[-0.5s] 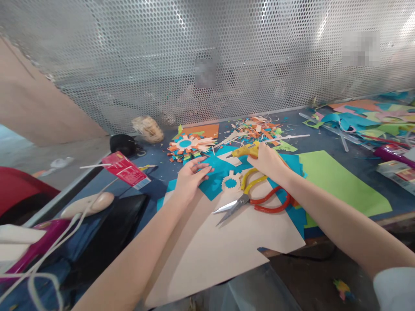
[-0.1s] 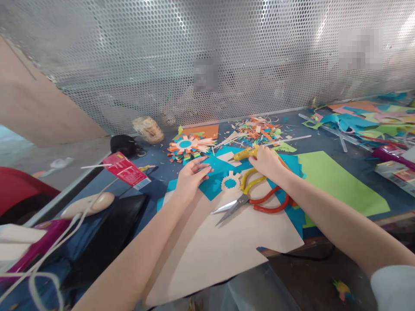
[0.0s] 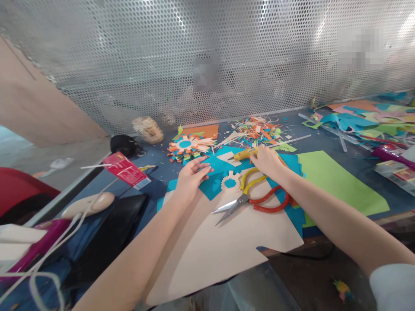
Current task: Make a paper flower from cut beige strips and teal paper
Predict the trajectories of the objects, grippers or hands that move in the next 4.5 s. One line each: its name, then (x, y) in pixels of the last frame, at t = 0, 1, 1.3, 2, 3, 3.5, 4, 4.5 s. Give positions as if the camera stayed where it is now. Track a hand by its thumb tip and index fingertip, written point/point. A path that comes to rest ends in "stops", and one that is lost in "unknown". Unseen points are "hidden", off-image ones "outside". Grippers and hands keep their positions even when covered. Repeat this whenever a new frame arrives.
beige serrated paper ring: (231, 182) (229, 186) (230, 180) (226, 175) stops
left hand: (212, 167)/(207, 158) (211, 166)/(207, 156) (210, 165)/(204, 152) (213, 167)/(203, 149) (218, 172)/(210, 153) (217, 170)/(208, 154) (217, 171)/(210, 154) (220, 171)/(214, 157)
right hand: (253, 156)/(259, 152) (231, 182)/(231, 172) (231, 176)/(233, 168) (229, 172)/(233, 163) stops

